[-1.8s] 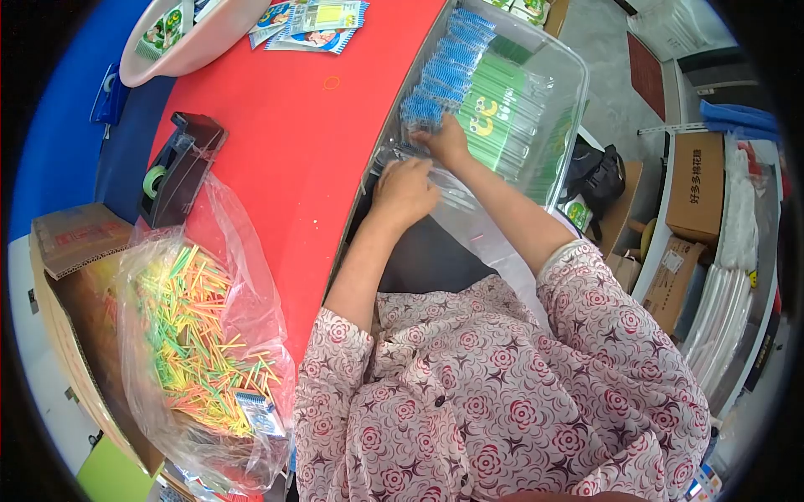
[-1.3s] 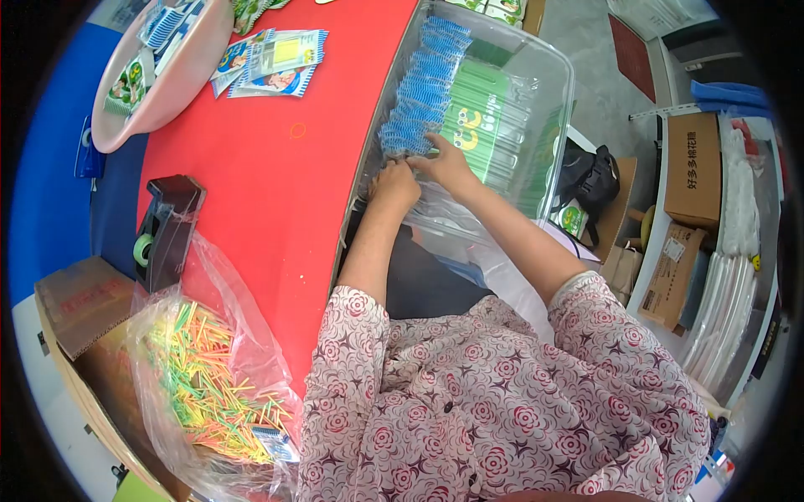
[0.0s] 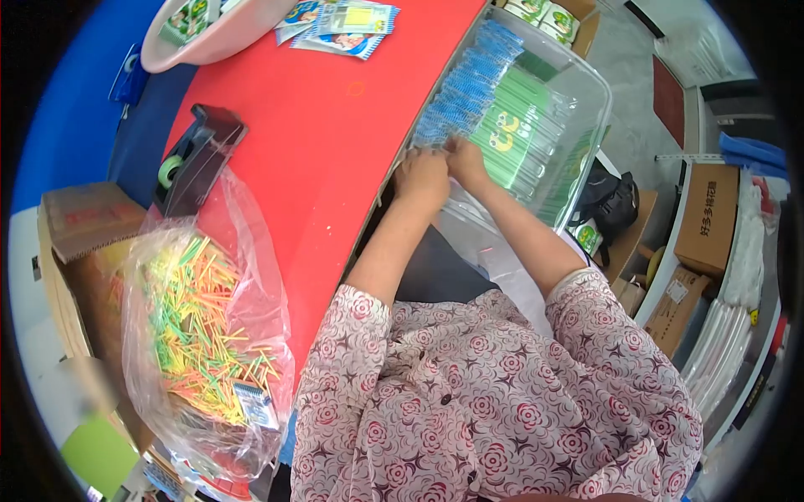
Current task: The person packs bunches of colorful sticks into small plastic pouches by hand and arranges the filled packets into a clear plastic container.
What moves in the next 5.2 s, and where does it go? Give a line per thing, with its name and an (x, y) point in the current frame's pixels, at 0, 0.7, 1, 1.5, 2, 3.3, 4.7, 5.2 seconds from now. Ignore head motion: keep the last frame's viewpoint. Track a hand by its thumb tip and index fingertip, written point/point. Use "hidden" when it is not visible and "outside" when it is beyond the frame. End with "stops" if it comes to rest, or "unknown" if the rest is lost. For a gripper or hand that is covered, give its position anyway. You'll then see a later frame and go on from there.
blue and white plastic pouch: (256, 405) (256, 405) (256, 405) (253, 395) (247, 393) (251, 392) (265, 369) (178, 393)
bunch of colorful sticks: hidden hidden hidden hidden hidden hidden (181, 313) (186, 342)
row of filled blue packets: (462, 98) (418, 157) stops
left hand: (437, 169)/(435, 167) (416, 276)/(420, 261) (328, 379)/(323, 363) (242, 405)/(233, 402) (235, 407)/(230, 409) (241, 410)/(238, 408) (251, 382)/(244, 383) (179, 410)/(181, 406)
right hand: (438, 150)/(445, 149) (439, 156)/(441, 140) (443, 138)/(432, 123) (459, 139)/(456, 125) (221, 396)/(216, 391) (224, 371)/(226, 367) (191, 322)/(189, 307) (189, 356)/(196, 344)

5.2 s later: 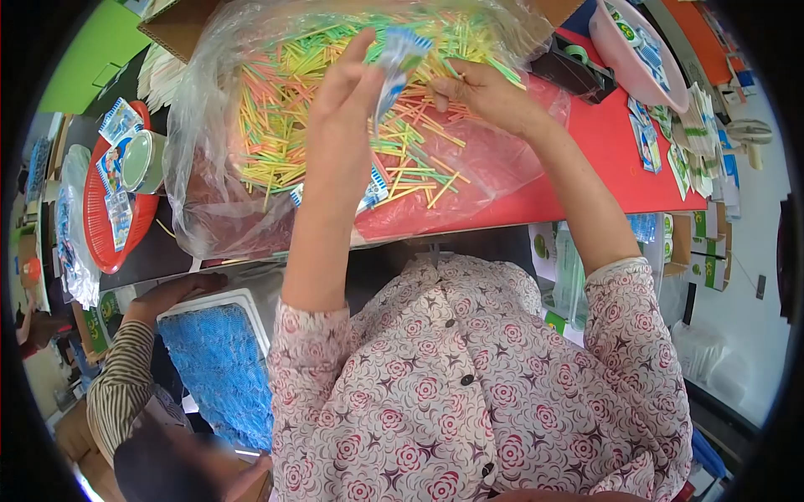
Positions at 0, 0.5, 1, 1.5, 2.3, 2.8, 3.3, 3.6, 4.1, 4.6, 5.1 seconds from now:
blue and white plastic pouch: (396, 69) (402, 60) (397, 73) (410, 83) (415, 113) (430, 130) (440, 132) (438, 128) (437, 128) (436, 120) (442, 110)
bunch of colorful sticks: (447, 78) (467, 44) (473, 46) (495, 62) (491, 58) (521, 58) (499, 71) (490, 75) (480, 88) hidden hidden
left hand: (375, 71)/(386, 75) (408, 56)/(420, 50) (391, 67)/(402, 59) (387, 82)/(391, 83) (398, 114)/(396, 110) (408, 127)/(401, 122) (418, 128)/(412, 122) (418, 124)/(412, 120) (415, 121)/(407, 118) (416, 113)/(404, 110) (418, 118)/(400, 111)
right hand: (432, 83)/(430, 90) (450, 49)/(435, 50) (454, 48)/(438, 44) (497, 42)/(475, 38) (477, 55)/(471, 50) (511, 48)/(497, 49) (522, 40)/(486, 33) (508, 53)/(478, 44) (473, 79)/(448, 75) (448, 88)/(434, 63) (448, 86)/(444, 48)

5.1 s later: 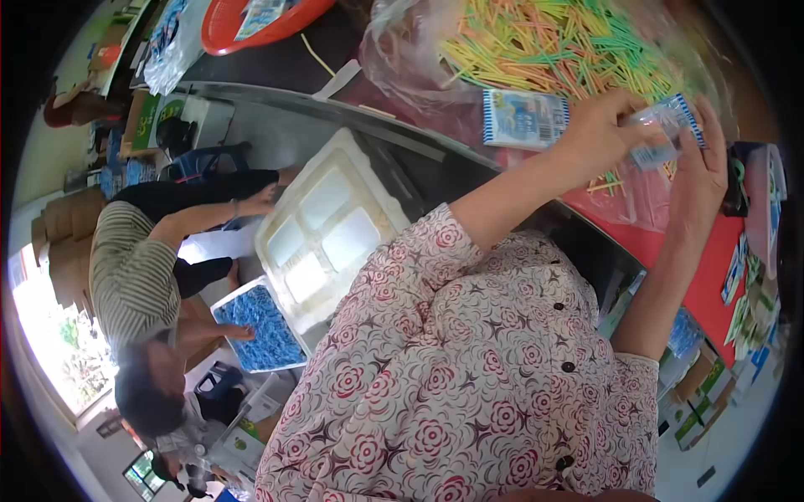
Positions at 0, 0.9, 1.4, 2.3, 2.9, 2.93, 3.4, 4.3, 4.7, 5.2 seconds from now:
blue and white plastic pouch: (661, 131) (678, 153) (718, 171) stops
blue and white plastic pouch: (525, 119) (525, 119) (525, 119) (554, 122) (577, 109) (583, 112) (607, 132) (596, 131) (592, 130) (590, 97)
bunch of colorful sticks: hidden hidden hidden hidden hidden hidden hidden hidden (673, 138) (680, 118)
left hand: (642, 120)/(632, 104) (644, 142)/(648, 129) (548, 107)/(550, 89) (548, 110)/(542, 100) (565, 95)/(563, 82) (572, 100)/(572, 86) (596, 129)/(593, 113) (581, 113)/(576, 116) (577, 114)/(573, 116) (571, 88)/(576, 88)
right hand: (680, 120)/(688, 93) (676, 161)/(671, 151) (717, 171)/(712, 171) (669, 149)/(669, 130) (615, 115)/(606, 103) (606, 115)/(597, 104) (624, 141)/(615, 137) (687, 156)/(677, 131) (678, 138)/(672, 120) (676, 106)/(669, 102)

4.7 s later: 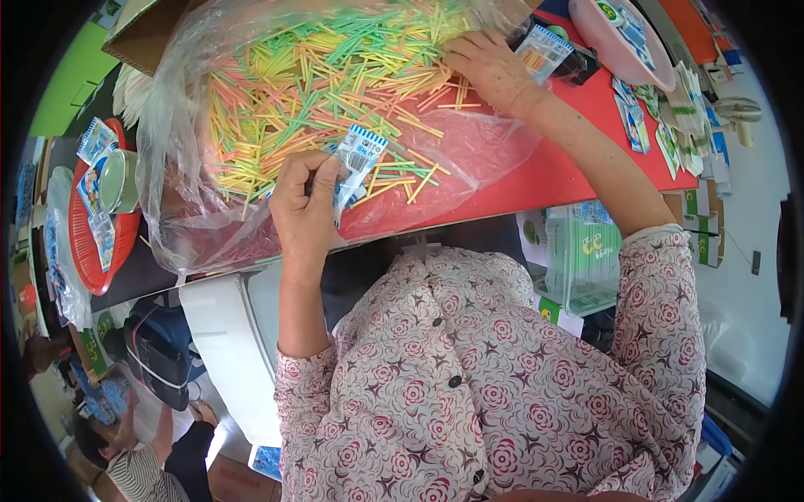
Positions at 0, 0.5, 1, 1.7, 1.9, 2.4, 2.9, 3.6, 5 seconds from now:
blue and white plastic pouch: (356, 163) (318, 148) (349, 108) (379, 136) (381, 139) (367, 141) (364, 143) (330, 166) (366, 112)
bunch of colorful sticks: (460, 75) (441, 58) (405, 74) (472, 53) (458, 58) (429, 77) (418, 82) (421, 78) hidden
left hand: (333, 163)/(332, 167) (300, 157)/(307, 150) (346, 99)/(362, 78) (353, 136)/(348, 131) (357, 141)/(350, 135) (347, 137)/(341, 134) (350, 139)/(343, 136) (342, 142)/(329, 145) (340, 107)/(346, 106)
right hand: (466, 70)/(447, 59) (426, 53)/(421, 54) (390, 75)/(380, 75) (470, 36)/(439, 37) (479, 25)/(434, 24) (426, 64)/(392, 68) (426, 64)/(390, 70) (389, 80)/(370, 77) (390, 63)/(369, 61)

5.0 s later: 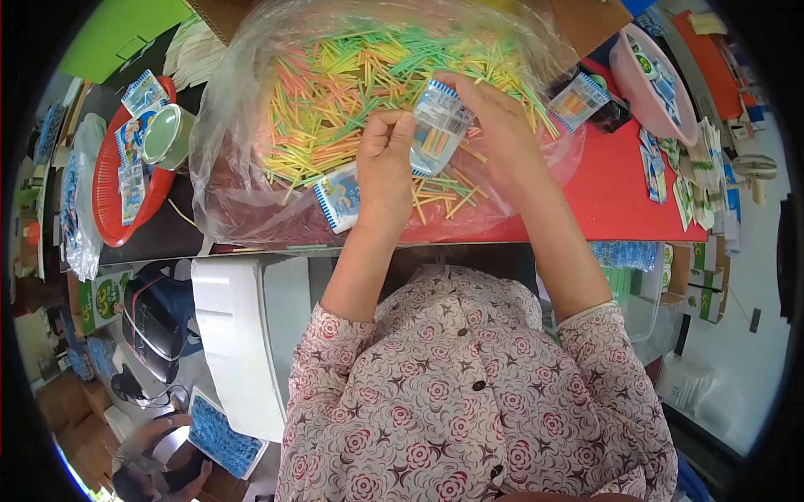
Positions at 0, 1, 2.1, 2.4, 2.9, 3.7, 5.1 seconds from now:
blue and white plastic pouch: (438, 127) (391, 127) (416, 149) (410, 151) (422, 159) (407, 167) (434, 147)
few green and yellow sticks: hidden hidden (480, 97) (458, 116) (436, 116) hidden hidden
left hand: (406, 117)/(412, 118) (377, 116)/(373, 107) (384, 136)/(395, 136) (379, 134)/(388, 138) (398, 138)/(406, 148) (401, 147)/(404, 153) (434, 171)/(419, 132)
right hand: (463, 88)/(441, 81) (438, 188)/(440, 172) (475, 114)/(468, 106) (477, 122)/(468, 109) (441, 129)/(431, 113) (448, 142)/(411, 115) (452, 151)/(446, 143)

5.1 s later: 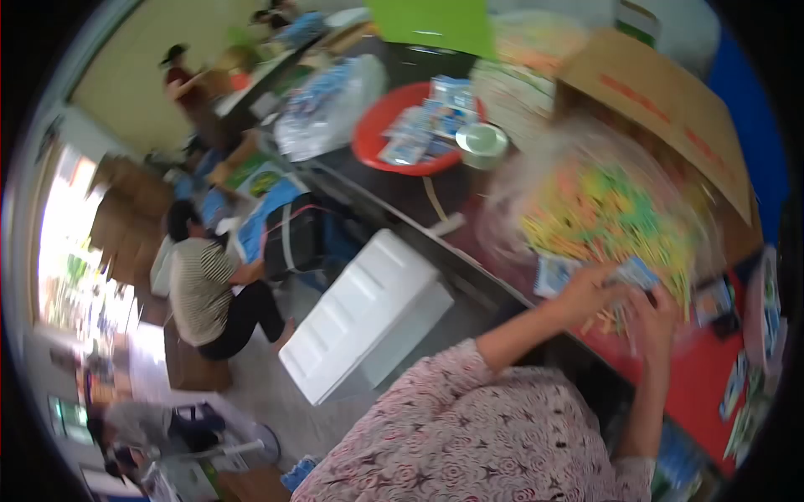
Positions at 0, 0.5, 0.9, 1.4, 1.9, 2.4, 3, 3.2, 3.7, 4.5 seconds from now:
blue and white plastic pouch: (632, 276) (698, 319) (709, 304) stops
left hand: (623, 290)/(627, 264) (608, 278)/(614, 268) (604, 280)/(610, 272) (679, 387)/(690, 376) (649, 498)/(662, 486) outside outside outside (654, 455)/(659, 442) (672, 407)/(671, 394)
right hand: (635, 286)/(634, 280) (699, 324)/(699, 319) (707, 313)/(709, 321) (613, 308)/(601, 281) (568, 320)/(529, 296) (580, 352)/(529, 316) (609, 374)/(548, 339) (583, 356)/(531, 328) (586, 326)/(532, 310) (560, 298)/(512, 292)

